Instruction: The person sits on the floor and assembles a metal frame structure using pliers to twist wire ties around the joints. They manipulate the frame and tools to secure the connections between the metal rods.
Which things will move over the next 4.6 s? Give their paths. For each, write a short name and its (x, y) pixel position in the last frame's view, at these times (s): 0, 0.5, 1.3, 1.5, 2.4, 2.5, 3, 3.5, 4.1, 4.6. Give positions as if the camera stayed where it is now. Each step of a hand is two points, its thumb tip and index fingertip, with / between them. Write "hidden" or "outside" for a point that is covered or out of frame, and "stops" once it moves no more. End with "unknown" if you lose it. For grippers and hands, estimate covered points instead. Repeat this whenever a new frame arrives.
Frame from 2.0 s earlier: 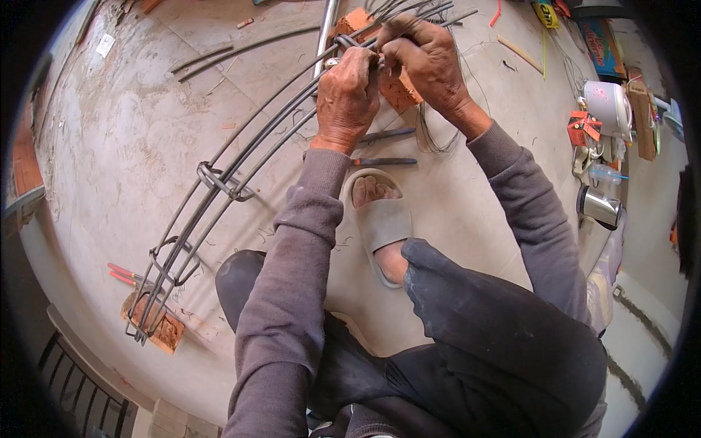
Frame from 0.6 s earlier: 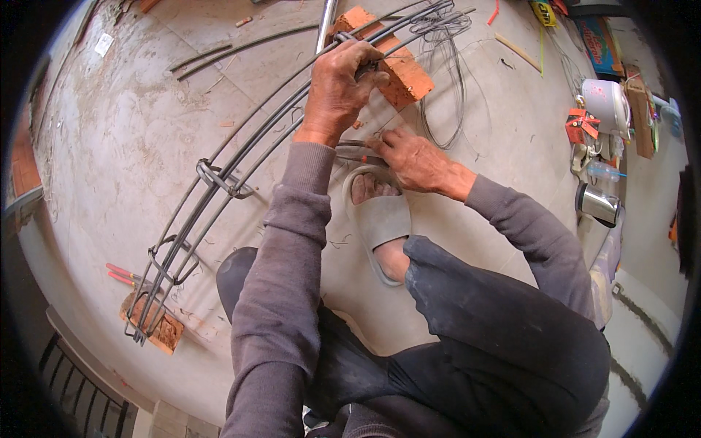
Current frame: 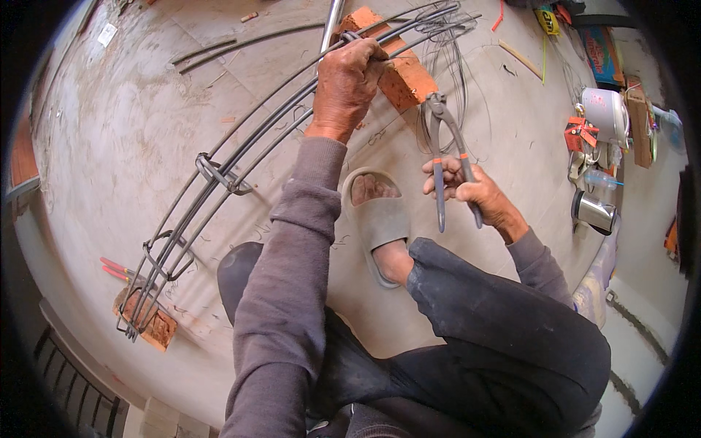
dark-handled steel pincer pliers: (449, 148) (467, 104) (471, 62) (471, 57) (557, 8) outside (375, 46) (397, 45) (553, 66) (467, 82)
left hand: (382, 61)/(383, 57) (376, 65)/(378, 51) (386, 68)/(392, 61) (388, 67)/(392, 58) (375, 64)/(382, 56) (373, 63)/(381, 56) (379, 59)/(383, 52) (379, 61)/(386, 53) (392, 73)/(391, 57) (386, 63)/(389, 50)
right hand: (460, 195)/(429, 168) (490, 151)/(473, 104) (534, 86)/(500, 30) (535, 80)/(497, 21) (609, 54)/outside unknown

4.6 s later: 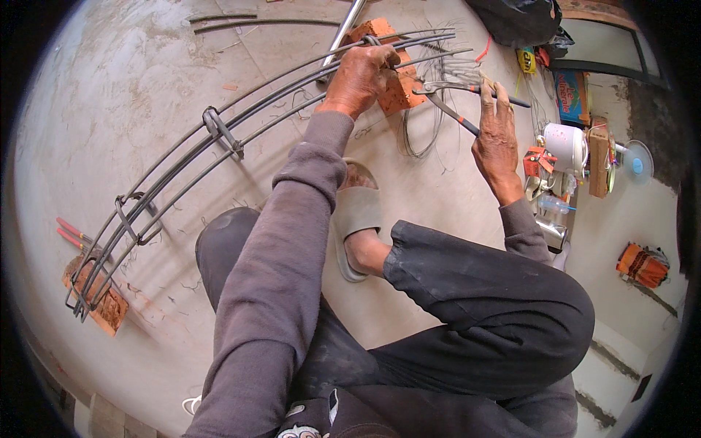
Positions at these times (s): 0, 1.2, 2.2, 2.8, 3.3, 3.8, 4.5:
dark-handled steel pincer pliers: (458, 99) (446, 89) (444, 79) (442, 86) stops
left hand: (391, 70)/(396, 60) (398, 81)/(402, 62) (387, 70)/(399, 47) (393, 50)/(374, 76) (398, 52)/(383, 85) (398, 58)/(389, 80) (400, 59)/(392, 81)
right hand: (490, 129)/(487, 83) (479, 112)/(477, 77) (480, 86)/(479, 73) (482, 94)/(476, 75) (478, 94)/(476, 75) (479, 94)/(477, 71) (482, 102)/(477, 75)

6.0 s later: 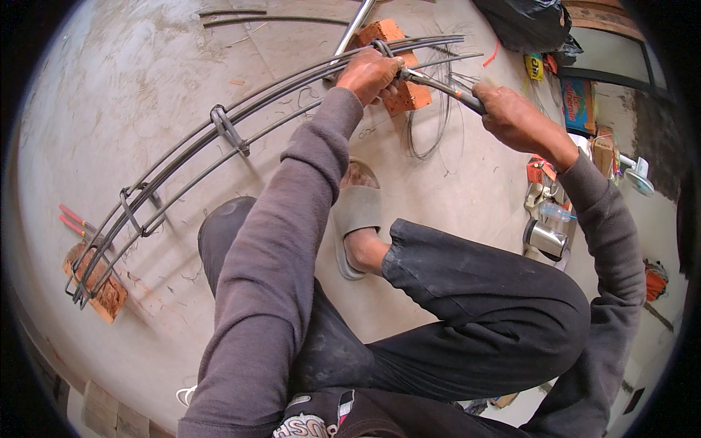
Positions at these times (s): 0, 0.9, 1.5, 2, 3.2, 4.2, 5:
dark-handled steel pincer pliers: (447, 89) (441, 110) (457, 119) (447, 95) (448, 107) (457, 105) (444, 92)
left hand: (401, 59)/(394, 79) (395, 65)/(383, 77) (442, 107)/(446, 101) (414, 77)/(411, 69) (378, 85)/(378, 88) (438, 103)/(444, 77) (391, 86)/(378, 86)
right hand: (488, 107)/(482, 99) (461, 138)/(458, 140) (470, 132)/(467, 135) (484, 108)/(488, 99) (491, 144)/(467, 139) (486, 132)/(488, 105) (492, 105)/(490, 95)

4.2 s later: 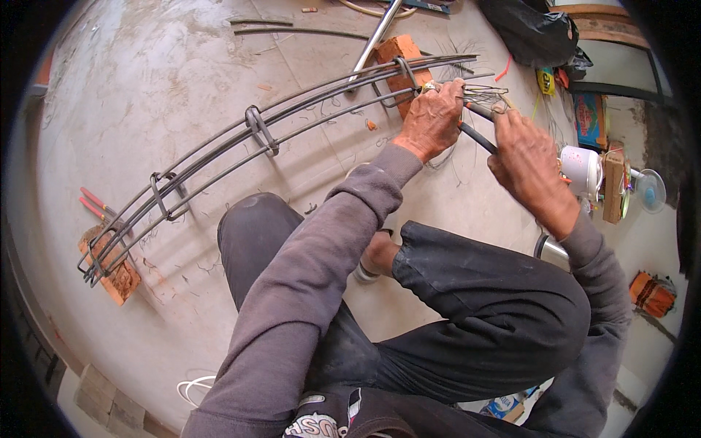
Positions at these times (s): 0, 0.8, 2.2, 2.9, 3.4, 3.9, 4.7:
dark-handled steel pincer pliers: (469, 117) (456, 104) (481, 124) (459, 105) (458, 121) (472, 128) (419, 190)
left hand: (452, 116)/(457, 91) (409, 100)/(397, 99) (467, 114)/(471, 100) (409, 101)/(402, 88) (427, 111)/(427, 86) (458, 110)/(461, 98) (402, 146)/(403, 140)
right hand: (494, 142)/(496, 116) (500, 116)/(498, 106) (500, 136)/(501, 134) (511, 124)/(505, 110) (500, 152)/(479, 160) (492, 155)/(499, 132) (444, 214)/(431, 206)

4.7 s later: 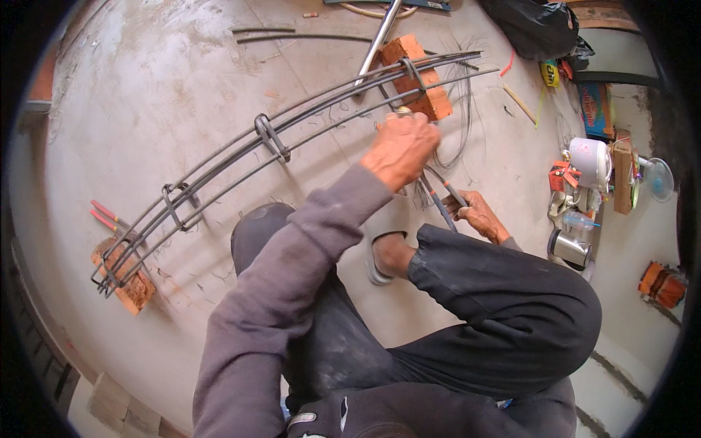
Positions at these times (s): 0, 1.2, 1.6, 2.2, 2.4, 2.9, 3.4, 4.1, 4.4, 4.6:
left hand: (418, 148)/(419, 142) (193, 284)/(177, 295) (195, 280)/(180, 295) stops
right hand: (461, 215)/(448, 207) (459, 99)/(453, 99) (294, 98)/(285, 100) (221, 151)/(223, 147) (199, 167)/(188, 169) (152, 225)/(154, 221) (152, 219)/(151, 216) (147, 221)/(146, 219) (154, 244)/(149, 243) (154, 246)/(151, 244)

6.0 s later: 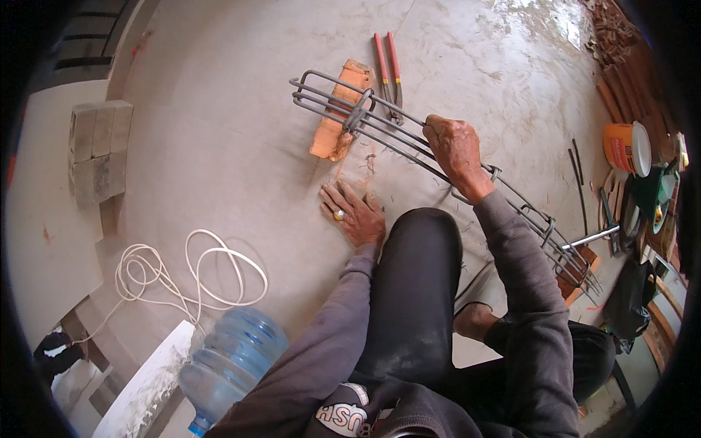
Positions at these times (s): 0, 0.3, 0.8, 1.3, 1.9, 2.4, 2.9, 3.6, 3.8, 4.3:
long steel rebar cage frame: (485, 181) (488, 187) (480, 179) (480, 184) (480, 184) (478, 186) (475, 188) (495, 197) (495, 197) (509, 199)
left hand: (369, 194)/(339, 181) (369, 196)/(339, 183) (299, 127)/(294, 117) (309, 80)/(308, 78) (311, 74)/(307, 73) (309, 80)/(300, 78) (308, 79)/(302, 75) (326, 110)/(327, 93) (388, 165)/(410, 141) (402, 127)/(429, 115)
right hand: (429, 127)/(435, 134) (428, 129)/(433, 137) (425, 121)/(427, 133) (425, 125)/(432, 130) (430, 122)/(438, 126) (436, 132)/(444, 137) (434, 130)/(441, 137) (558, 162)/(556, 155) (575, 245)/(583, 224) (561, 257)/(573, 241)

